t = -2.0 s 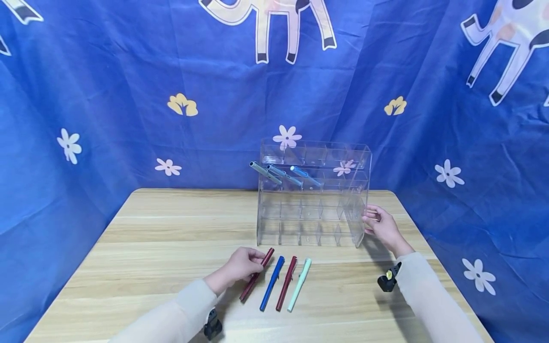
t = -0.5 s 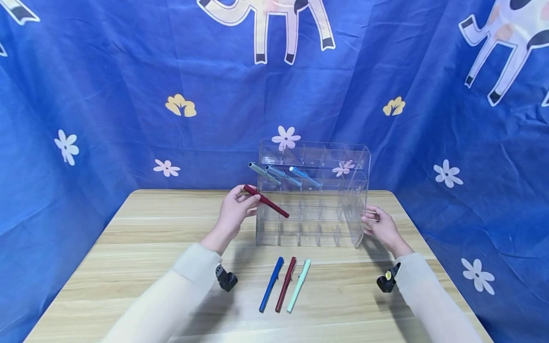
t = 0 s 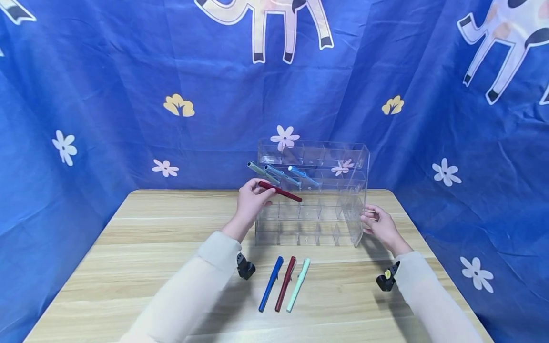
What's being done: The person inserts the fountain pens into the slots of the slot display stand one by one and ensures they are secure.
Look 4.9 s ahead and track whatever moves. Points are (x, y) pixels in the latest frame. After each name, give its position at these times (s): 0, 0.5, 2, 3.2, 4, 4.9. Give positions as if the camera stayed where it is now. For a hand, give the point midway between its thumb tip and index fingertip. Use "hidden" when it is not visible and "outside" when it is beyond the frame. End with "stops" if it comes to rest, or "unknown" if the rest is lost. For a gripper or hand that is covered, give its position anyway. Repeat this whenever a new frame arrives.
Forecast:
dark red fountain pen: (280, 191) (290, 194) (301, 202) stops
left hand: (258, 188) (269, 191) (283, 199) (278, 197) (278, 198) (249, 217)

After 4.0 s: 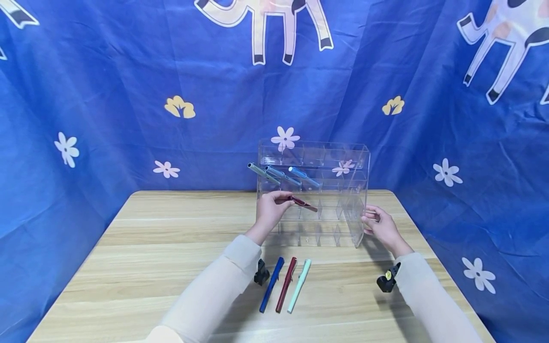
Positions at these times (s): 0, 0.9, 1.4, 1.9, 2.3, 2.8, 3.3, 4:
dark blue fountain pen: (272, 285) (272, 285) (272, 285) (272, 285) (272, 284) (265, 280) (262, 272) (262, 240)
left hand: (278, 198) (250, 218) (252, 250) (261, 267) (264, 272) (256, 272) (251, 264) (241, 231)

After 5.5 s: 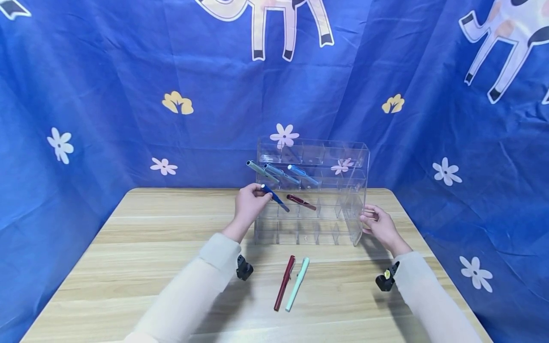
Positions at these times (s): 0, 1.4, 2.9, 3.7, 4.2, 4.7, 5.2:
left hand: (254, 193) (256, 200) (255, 196) (247, 195) (226, 212) (239, 244) (263, 259)

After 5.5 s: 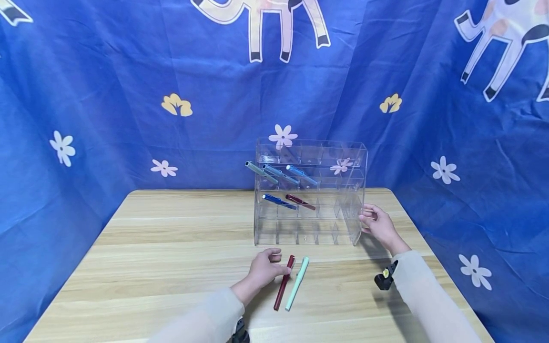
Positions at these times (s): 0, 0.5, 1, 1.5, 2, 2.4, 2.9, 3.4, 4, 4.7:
dark red fountain pen: (285, 282) (285, 282) (278, 281) (271, 272) (259, 247) (241, 214) (235, 192) (248, 196) (259, 200) (260, 201)
left hand: (271, 262) (278, 265) (272, 268) (268, 259) (244, 231) (215, 200) (206, 187) (222, 192) (235, 198) (238, 197)

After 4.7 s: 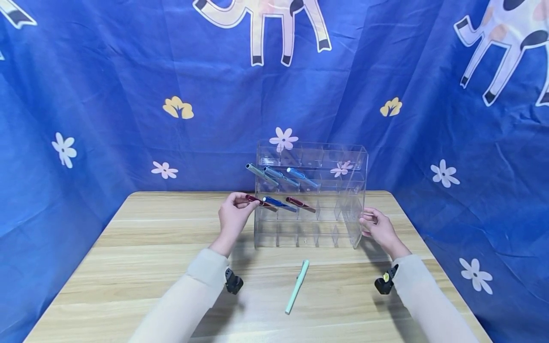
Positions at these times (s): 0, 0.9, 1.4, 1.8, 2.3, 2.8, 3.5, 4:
left hand: (238, 199) (234, 195) (219, 218) (230, 242) (257, 261) (282, 268) (292, 275) (291, 280)

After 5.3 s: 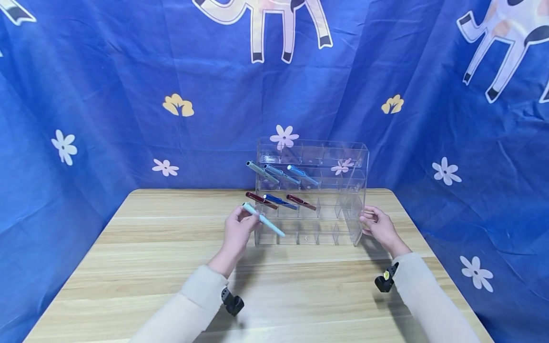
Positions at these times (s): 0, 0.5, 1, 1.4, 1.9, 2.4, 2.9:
left hand: (243, 213) (235, 217) (242, 223) (244, 225) (241, 225) (236, 223) (236, 224)

